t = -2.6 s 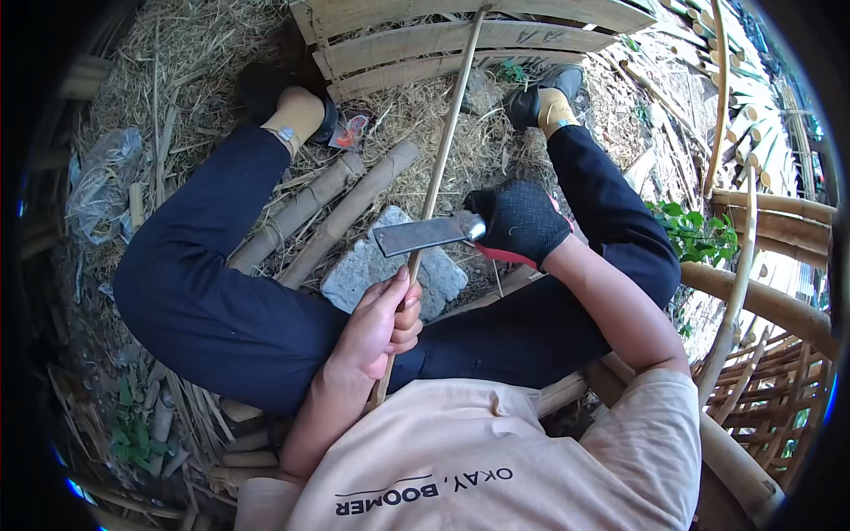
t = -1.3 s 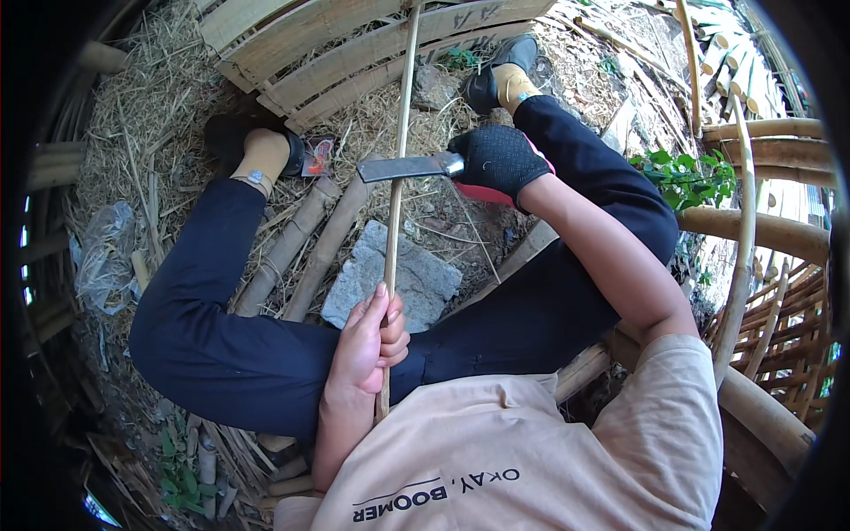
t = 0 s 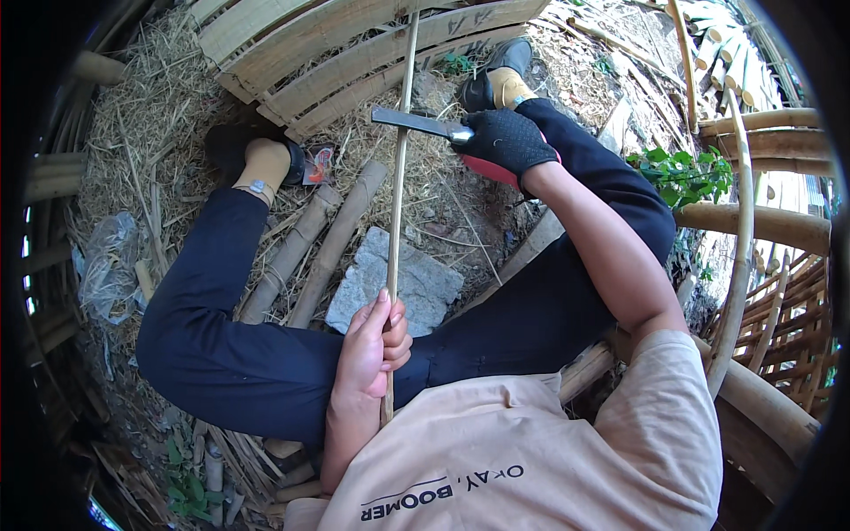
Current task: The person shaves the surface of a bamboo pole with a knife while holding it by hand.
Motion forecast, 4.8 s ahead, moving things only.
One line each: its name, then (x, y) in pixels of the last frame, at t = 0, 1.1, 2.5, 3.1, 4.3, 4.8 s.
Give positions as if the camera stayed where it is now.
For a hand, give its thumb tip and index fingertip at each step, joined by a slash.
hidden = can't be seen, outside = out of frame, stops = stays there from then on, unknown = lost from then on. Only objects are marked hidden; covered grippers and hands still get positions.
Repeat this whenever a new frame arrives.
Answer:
thin bamboo strip: (396, 216) (384, 229) (380, 236) (378, 231) (383, 237) (382, 237)
flat-bladed knife: (428, 125) (412, 102) (415, 197) (393, 241) (403, 256) (420, 175)
left hand: (383, 288)/(392, 321) (369, 327)/(370, 360) (370, 300)/(383, 331) (371, 297)/(383, 327) stops
right hand: (465, 146)/(468, 142) (453, 120)/(462, 116) (463, 201)/(464, 195) (439, 245)/(449, 226) (453, 239)/(454, 230) (461, 189)/(473, 182)

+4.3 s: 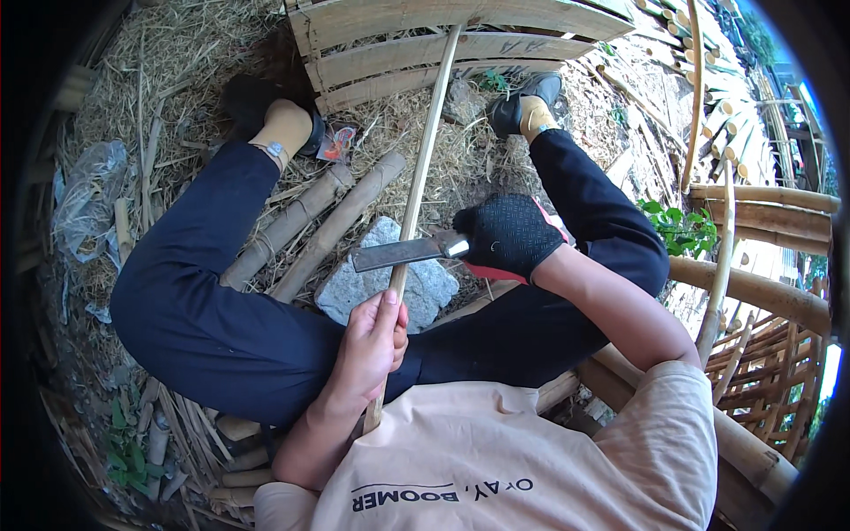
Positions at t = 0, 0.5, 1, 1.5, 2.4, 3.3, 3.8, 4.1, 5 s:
flat-bladed knife: (417, 250) (451, 176) (436, 197) (440, 188) (424, 232) (414, 248) (461, 154) (446, 166) (438, 207)
right hand: (470, 243)/(470, 235) (488, 198)/(498, 194) (481, 209)/(485, 200) (488, 199)/(490, 194) (470, 232)/(476, 221) (456, 259)/(468, 246) (494, 180)/(500, 176) (486, 191)/(493, 187) (472, 222)/(482, 204)

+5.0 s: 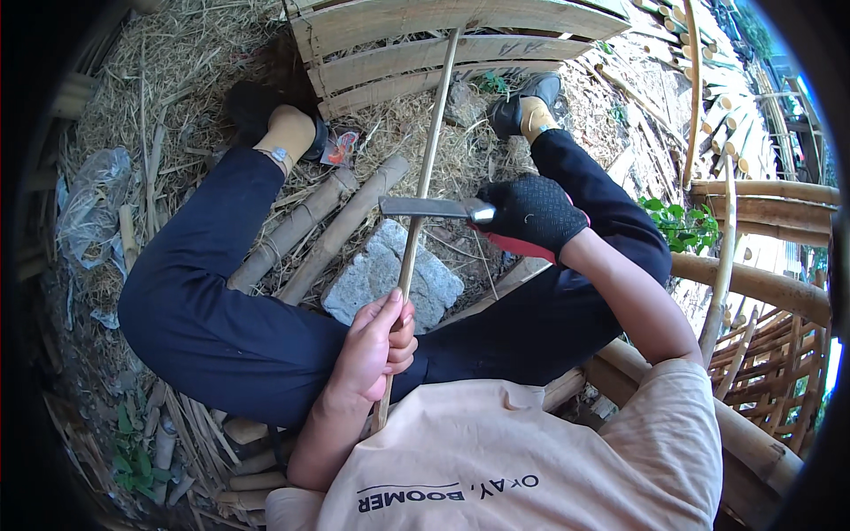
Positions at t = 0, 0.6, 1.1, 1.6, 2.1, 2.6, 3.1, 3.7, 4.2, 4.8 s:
flat-bladed knife: (441, 208) (460, 135) (454, 133) (456, 117) (508, 78) (416, 251) (430, 206) (416, 238) (454, 148) (429, 228)
right hand: (475, 222)/(485, 205) (499, 157)/(505, 155) (496, 147)/(498, 147) (501, 135)/(499, 130) (530, 111)/(533, 103) (463, 266)/(471, 252) (490, 207)/(487, 201) (461, 241)/(466, 229) (499, 172)/(501, 169) (465, 247)/(472, 234)

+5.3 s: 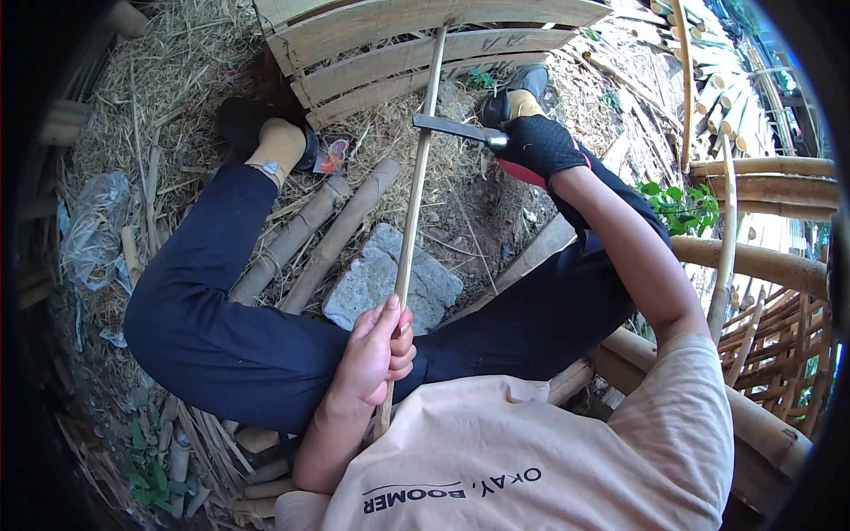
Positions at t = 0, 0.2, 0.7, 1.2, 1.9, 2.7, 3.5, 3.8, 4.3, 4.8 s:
flat-bladed knife: (464, 130) (448, 152) (421, 220) (447, 183) (425, 241) (416, 253) (411, 250) (415, 240) (447, 134) (414, 229)
right hand: (491, 148)/(501, 143) (480, 171)/(494, 164) (474, 217)/(474, 208) (479, 200)/(490, 189) (476, 217)/(477, 210) (465, 256)/(467, 244) (458, 253)/(462, 239) (467, 234)/(466, 223) (481, 155)/(495, 149) (471, 225)/(474, 217)

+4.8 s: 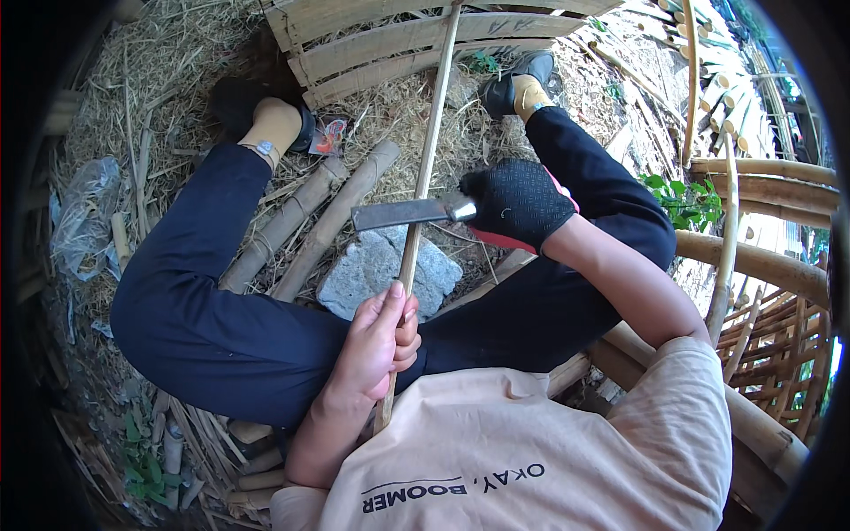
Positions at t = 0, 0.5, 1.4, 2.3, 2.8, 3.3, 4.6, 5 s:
flat-bladed knife: (418, 211) (446, 151) (469, 105) (472, 74) (435, 168) (470, 105) (466, 86) (461, 110)
right hand: (478, 209)/(481, 201) (485, 171)/(496, 162) (506, 122)/(517, 115) (508, 100)/(514, 95) (473, 177)/(487, 170) (489, 124)/(494, 122) (491, 114)/(501, 104) (499, 125)/(502, 121)

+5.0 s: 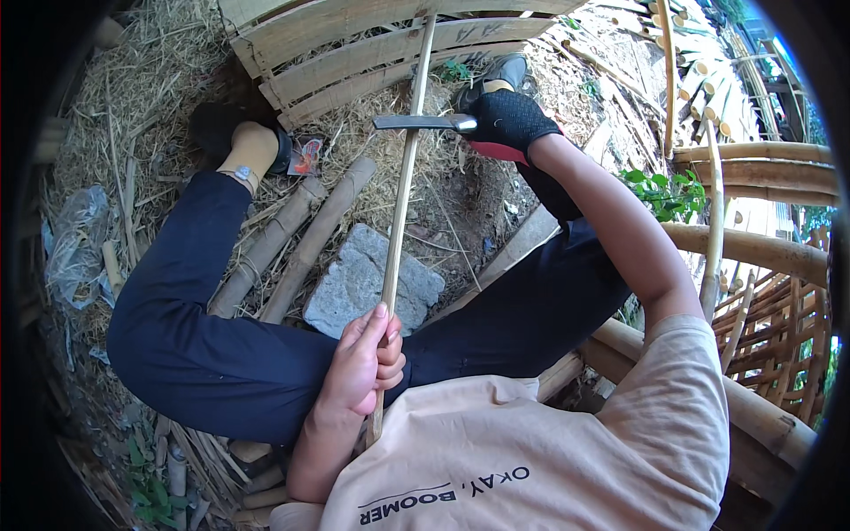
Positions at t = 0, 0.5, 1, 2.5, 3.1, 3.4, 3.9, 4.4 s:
flat-bladed knife: (429, 122) (458, 80) (409, 135) (458, 67) (417, 144) (449, 71) (428, 149) (460, 80)
right hand: (467, 134)/(471, 130) (492, 104)/(493, 99) (458, 141)/(456, 138) (487, 95)/(494, 89) (458, 148)/(463, 145) (487, 94)/(493, 88) (458, 165)/(469, 158) (483, 105)/(491, 101)

